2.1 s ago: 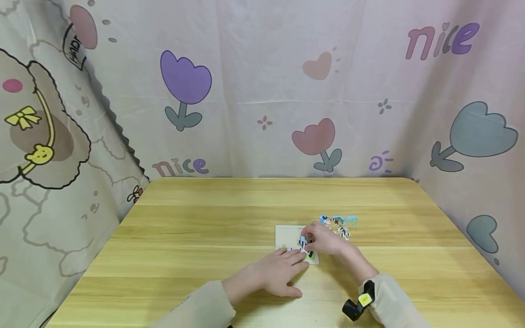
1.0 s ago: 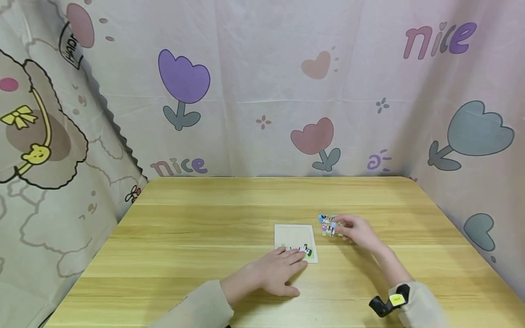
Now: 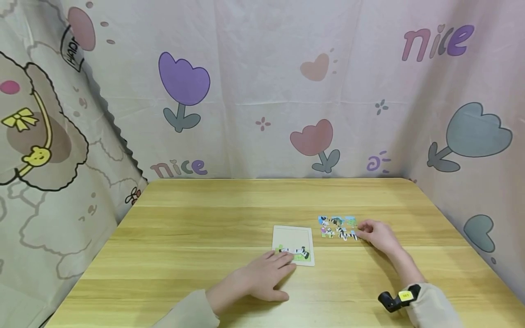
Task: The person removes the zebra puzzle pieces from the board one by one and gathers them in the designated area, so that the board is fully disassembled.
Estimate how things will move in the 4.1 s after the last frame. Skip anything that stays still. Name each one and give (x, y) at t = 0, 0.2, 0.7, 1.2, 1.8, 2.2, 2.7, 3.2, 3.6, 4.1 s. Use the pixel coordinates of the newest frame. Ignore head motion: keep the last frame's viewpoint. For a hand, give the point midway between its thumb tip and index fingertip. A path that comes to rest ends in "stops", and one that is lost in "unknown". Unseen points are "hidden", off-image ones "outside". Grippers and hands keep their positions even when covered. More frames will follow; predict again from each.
green corner puzzle piece with hoof: (281, 249) (281, 249) (281, 249) (281, 249) (286, 248) (286, 249) (286, 248) (287, 248) (299, 242) (331, 243)
right hand: (354, 233) (355, 233) (345, 225) (310, 232) (287, 249) (282, 253) (282, 252) (284, 249) (295, 241) (327, 240)

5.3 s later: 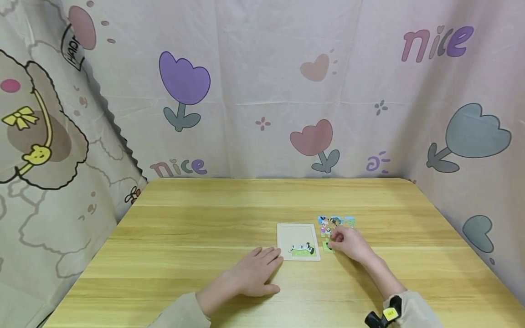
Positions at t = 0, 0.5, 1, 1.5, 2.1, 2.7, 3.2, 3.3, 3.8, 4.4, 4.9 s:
green edge puzzle piece with zebra legs: (298, 251) (298, 251) (298, 251) (297, 251) (298, 250) (329, 236) (346, 243) (347, 247) (343, 247) stops
right hand: (327, 245) (321, 240) (299, 248) (297, 254) (298, 252) (329, 237) (343, 245) (344, 246) (344, 246) (341, 241) (316, 239)

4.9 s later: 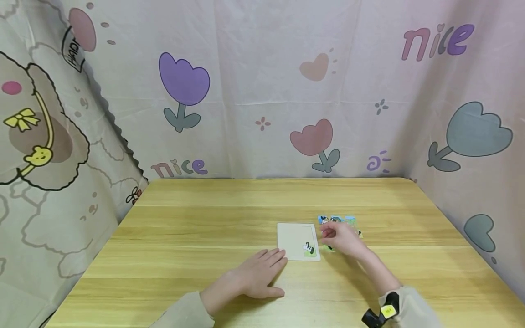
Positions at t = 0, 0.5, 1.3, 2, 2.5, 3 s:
green corner puzzle piece with zebra leg: (309, 249) (309, 249) (309, 250) (342, 239) (364, 244) (365, 247)
right hand: (316, 239) (304, 252) (306, 249) (339, 241) (360, 243) (360, 247)

